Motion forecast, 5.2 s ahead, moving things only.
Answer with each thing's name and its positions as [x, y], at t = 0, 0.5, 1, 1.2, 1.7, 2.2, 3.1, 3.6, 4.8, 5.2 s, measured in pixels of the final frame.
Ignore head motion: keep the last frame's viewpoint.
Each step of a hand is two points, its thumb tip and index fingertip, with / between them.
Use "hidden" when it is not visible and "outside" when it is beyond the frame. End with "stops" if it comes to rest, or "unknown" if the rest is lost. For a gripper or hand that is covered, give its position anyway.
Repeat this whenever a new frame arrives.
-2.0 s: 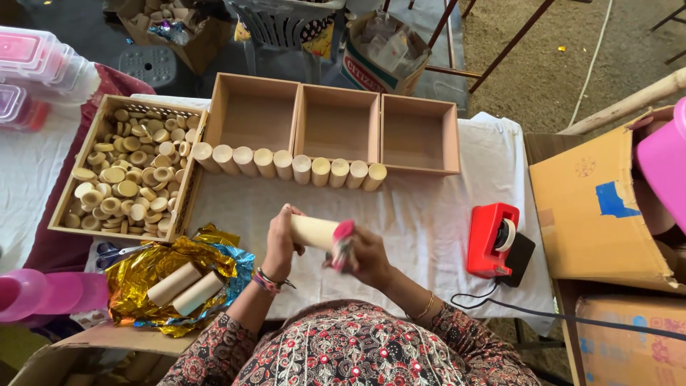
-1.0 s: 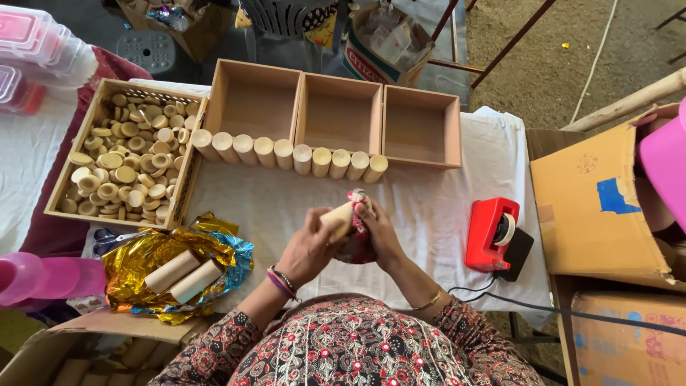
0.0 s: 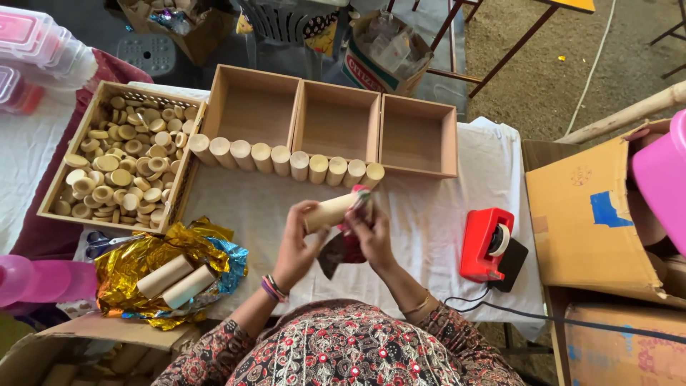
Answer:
pale wooden cylinder: [332, 212] [334, 211] [340, 209] [336, 220] [333, 218] [316, 240] [334, 236] [336, 232] [328, 228] [334, 228]
pink and grey patterned cloth: [349, 231] [352, 228] [358, 225] [356, 224] [355, 223] [330, 242] [348, 232] [351, 231] [336, 237] [348, 234]
left hand: [315, 214]/[315, 204] [318, 215]/[313, 203] [324, 213]/[322, 200] [314, 212]/[318, 213] [310, 214]/[314, 211] [304, 210]/[309, 228] [308, 210]/[312, 217] [319, 208]/[317, 212] [321, 205]/[321, 215] [324, 208]/[324, 217]
right hand: [348, 217]/[349, 208] [350, 217]/[351, 213] [356, 211]/[357, 206] [341, 233]/[353, 212] [345, 230]/[352, 213] [343, 264]/[332, 246] [350, 243]/[340, 233] [352, 238]/[346, 230] [350, 254]/[339, 244] [358, 247]/[344, 233]

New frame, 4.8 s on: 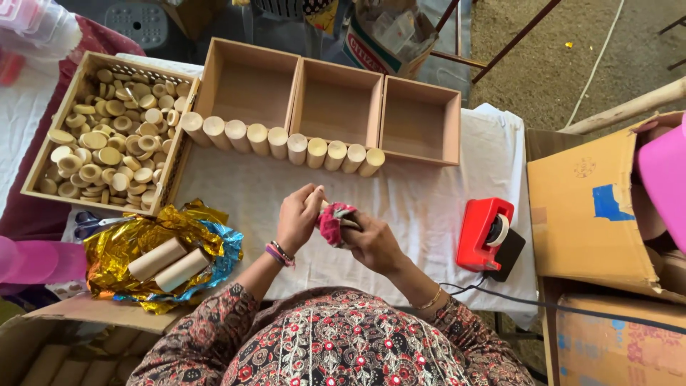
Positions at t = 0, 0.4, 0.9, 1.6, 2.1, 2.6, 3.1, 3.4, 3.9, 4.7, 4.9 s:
pale wooden cylinder: [328, 214] [334, 214] [351, 204] [344, 209] [336, 211] [322, 209] [334, 220] [349, 223] [321, 214] [334, 205] [332, 213]
pink and grey patterned cloth: [336, 223] [348, 221] [386, 199] [354, 177] [346, 184] [330, 208] [344, 210] [357, 204] [337, 195] [358, 217] [352, 224]
left hand: [322, 191]/[321, 200] [325, 194]/[324, 203] [346, 212]/[337, 200] [340, 202]/[347, 198] [334, 200]/[326, 184] [317, 183]/[316, 193] [329, 208]/[321, 212] [361, 242]/[340, 223] [313, 195]/[318, 183] [312, 195]/[316, 192] [305, 191]/[318, 198]
right hand: [349, 241]/[339, 230] [358, 234]/[344, 219] [388, 200]/[382, 188] [356, 185]/[349, 169] [341, 202]/[340, 184] [327, 239]/[326, 207] [348, 217]/[337, 204] [381, 200]/[356, 200] [329, 217]/[333, 193] [352, 222]/[358, 207] [336, 235]/[348, 222]

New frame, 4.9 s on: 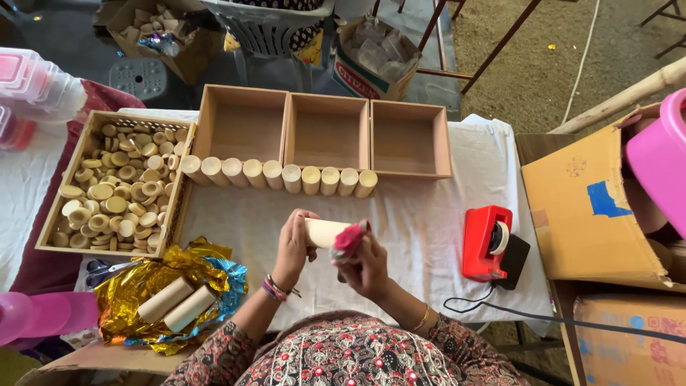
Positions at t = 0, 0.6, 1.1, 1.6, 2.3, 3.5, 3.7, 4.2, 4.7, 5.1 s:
pale wooden cylinder: [329, 234] [347, 231] [343, 234] [346, 232] [343, 232] [348, 225] [356, 228] [340, 246] [329, 238] [327, 237]
pink and grey patterned cloth: [347, 243] [371, 236] [367, 239] [369, 238] [366, 238] [372, 233] [380, 233] [363, 255] [351, 239] [353, 242]
right hand: [333, 256]/[344, 242] [367, 229]/[367, 225] [365, 230]/[364, 226] [366, 230]/[364, 226] [363, 230]/[362, 229] [365, 227]/[368, 221] [375, 225]/[377, 223] [365, 225]/[359, 228] [338, 249]/[347, 230] [342, 249]/[348, 233]

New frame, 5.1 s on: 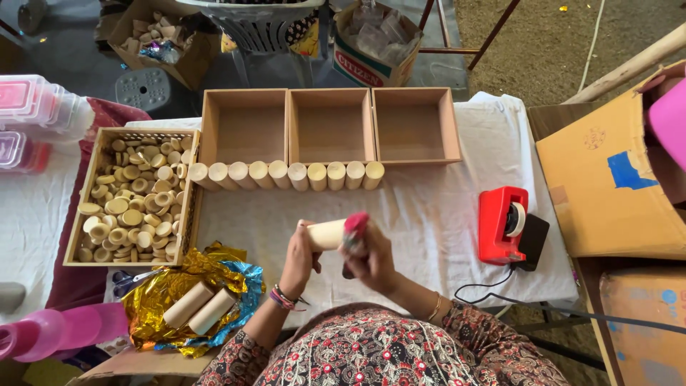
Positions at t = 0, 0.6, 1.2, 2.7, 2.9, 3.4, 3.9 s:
pale wooden cylinder: [331, 234] [328, 233] [327, 233] [303, 213] [309, 230] [312, 219] [337, 237]
pink and grey patterned cloth: [355, 237] [349, 234] [355, 233] [318, 230] [323, 216] [333, 226] [356, 251]
left hand: [305, 226]/[317, 232] [300, 224]/[315, 240] [312, 229]/[318, 224] [293, 208]/[292, 204] [304, 209]/[308, 217] [303, 196]/[306, 207] [324, 215]/[319, 221]
right hand: [344, 245]/[349, 228] [341, 239]/[346, 223] [349, 235]/[352, 221] [317, 257]/[314, 230] [317, 239]/[314, 215] [319, 256]/[325, 224] [343, 263]/[331, 244]

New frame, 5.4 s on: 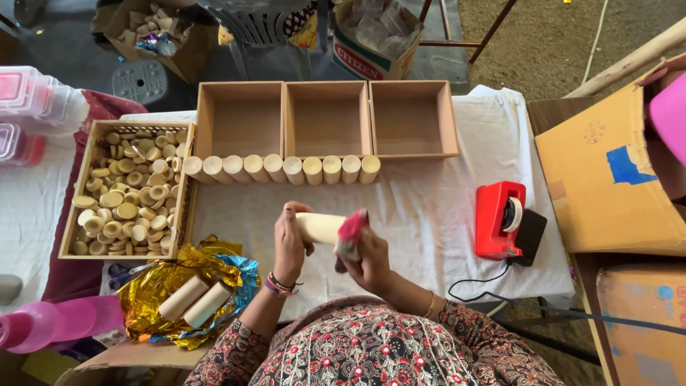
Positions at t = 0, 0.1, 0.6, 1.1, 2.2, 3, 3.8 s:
pale wooden cylinder: [323, 228] [329, 232] [339, 232] [357, 218] [329, 238] [342, 227] [322, 235]
pink and grey patterned cloth: [349, 237] [355, 240] [366, 241] [387, 224] [358, 244] [371, 240] [341, 241]
left hand: [292, 208]/[310, 216] [302, 213]/[317, 221] [312, 210]/[328, 226] [338, 216]/[340, 217] [302, 226]/[313, 234] [332, 239]/[322, 222] [302, 221]/[314, 229]
right hand: [341, 248]/[353, 226] [348, 249]/[349, 236] [358, 253]/[360, 240] [374, 228]/[380, 217] [347, 251]/[351, 242] [365, 223]/[363, 218] [328, 251]/[335, 232]

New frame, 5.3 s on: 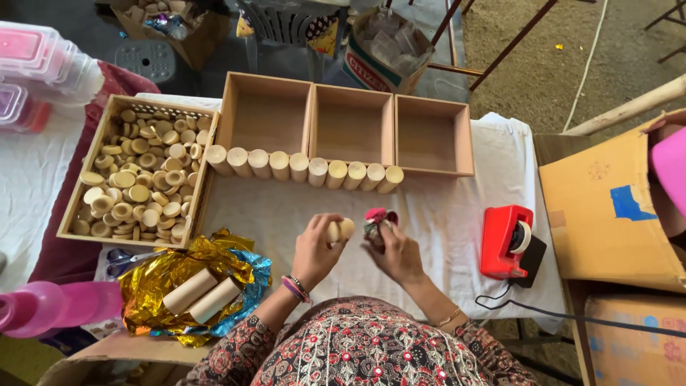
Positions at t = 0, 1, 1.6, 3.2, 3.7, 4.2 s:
pale wooden cylinder: [340, 231] [408, 182] [400, 180] stops
pink and grey patterned cloth: [376, 224] [408, 200] [418, 203] [359, 247] [368, 195] [299, 240]
pale wooden cylinder: hidden hidden hidden hidden [92, 371] [299, 221]
left hand: [348, 239]/[341, 221] [275, 255]/[267, 244] [274, 265]/[261, 242] unknown
right hand: [363, 245]/[376, 226] [400, 186]/[420, 180] [418, 191]/[424, 190] [366, 220]/[353, 229] [367, 208]/[369, 195] [301, 269]/[294, 241]

